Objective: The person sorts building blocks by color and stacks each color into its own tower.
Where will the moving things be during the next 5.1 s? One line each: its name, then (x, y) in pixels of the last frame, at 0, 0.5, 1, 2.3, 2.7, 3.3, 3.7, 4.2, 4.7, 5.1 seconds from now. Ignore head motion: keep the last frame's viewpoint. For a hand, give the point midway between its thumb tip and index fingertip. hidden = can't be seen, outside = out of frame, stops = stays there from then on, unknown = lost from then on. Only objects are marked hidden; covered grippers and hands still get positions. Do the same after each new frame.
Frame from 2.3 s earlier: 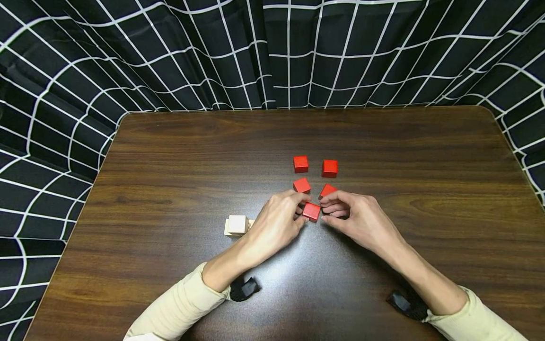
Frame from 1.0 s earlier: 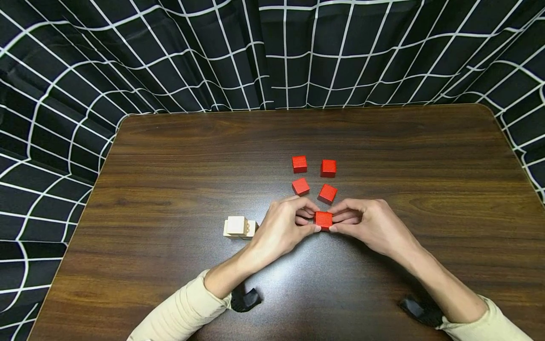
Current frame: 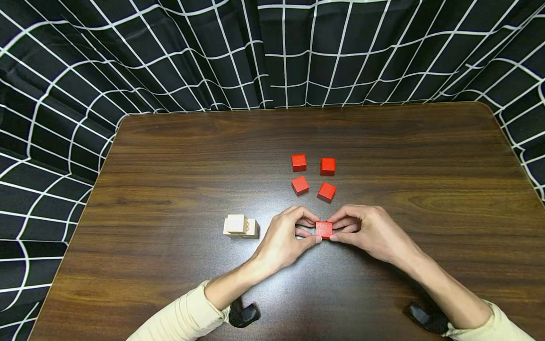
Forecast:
red cube block: (327, 192) (327, 192) (327, 192) (327, 192) (327, 192) (327, 192) (329, 193) (334, 199) (340, 208) (340, 217)
right hand: (334, 233) (332, 235) (332, 234) (339, 191) (334, 191) (334, 192) (335, 192) (341, 198) (347, 208) (347, 217)

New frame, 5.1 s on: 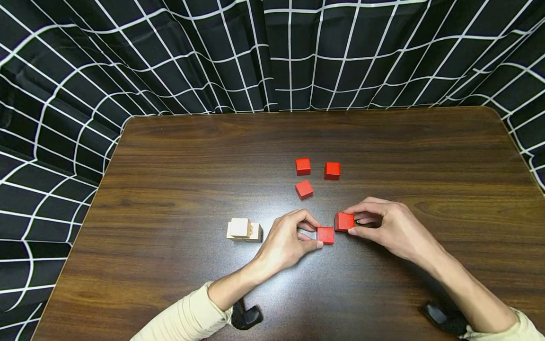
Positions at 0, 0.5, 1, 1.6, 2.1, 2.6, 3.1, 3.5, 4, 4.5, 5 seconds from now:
red cube block: (345, 222) (345, 227) (342, 232) stops
right hand: (352, 222) (353, 230) (350, 235) (349, 236) (348, 236) (344, 225) (348, 200) (350, 186) (349, 172) (344, 169) (343, 169)

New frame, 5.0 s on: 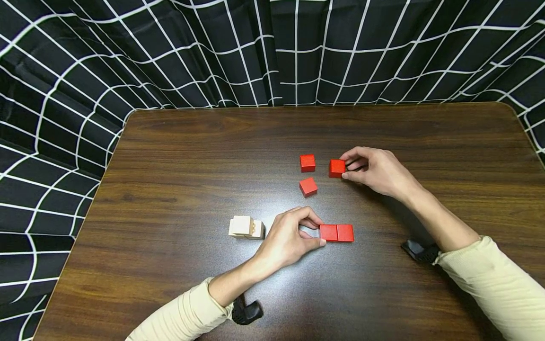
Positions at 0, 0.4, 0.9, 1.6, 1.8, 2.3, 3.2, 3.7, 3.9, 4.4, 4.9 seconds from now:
red cube block: (337, 169) (337, 168) (340, 173) (345, 187) (344, 192) (340, 210) (335, 230) stops
right hand: (349, 167) (349, 169) (350, 173) (358, 187) (356, 193) (353, 212) (345, 233) stops

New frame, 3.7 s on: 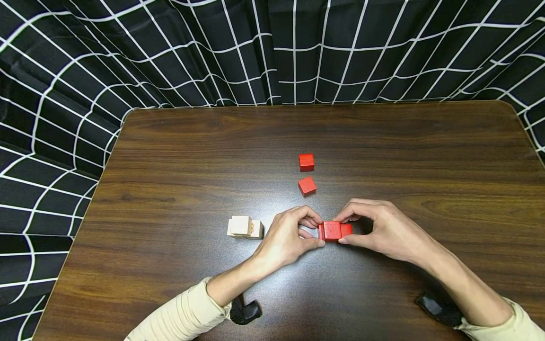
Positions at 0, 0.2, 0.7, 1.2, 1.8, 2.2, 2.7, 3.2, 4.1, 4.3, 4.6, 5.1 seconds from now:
right hand: (343, 234) (343, 235) (342, 234) (342, 234) (342, 235) (343, 222) (336, 200) (332, 182) (324, 163) (323, 162) (319, 161) (314, 163)

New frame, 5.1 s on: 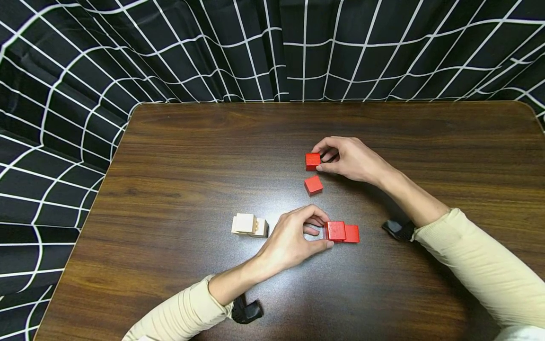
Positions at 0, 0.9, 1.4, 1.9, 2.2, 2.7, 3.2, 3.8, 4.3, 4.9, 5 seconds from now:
red cube block: (313, 162) (324, 163) (334, 171) (343, 181) (347, 188) (353, 204) (355, 213) (356, 224) (354, 230) stops
right hand: (322, 162) (334, 163) (343, 171) (354, 182) (358, 190) (363, 206) (366, 217) (366, 229) (364, 235) stops

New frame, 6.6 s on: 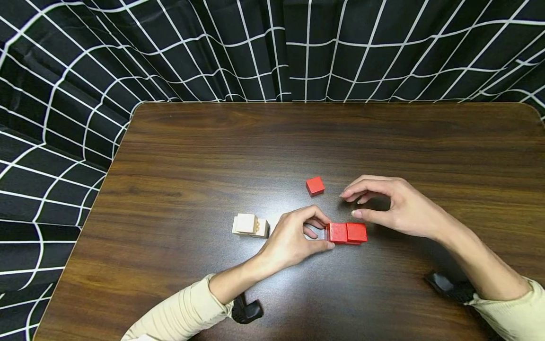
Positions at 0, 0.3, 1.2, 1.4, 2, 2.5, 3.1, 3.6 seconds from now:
red cube block: (315, 187) (315, 187) (315, 187) (315, 187) (314, 187) (315, 187) (330, 188) (340, 196)
right hand: (354, 208) (347, 202) (327, 186) (326, 185) (321, 186) (323, 185) (339, 188) (350, 197)

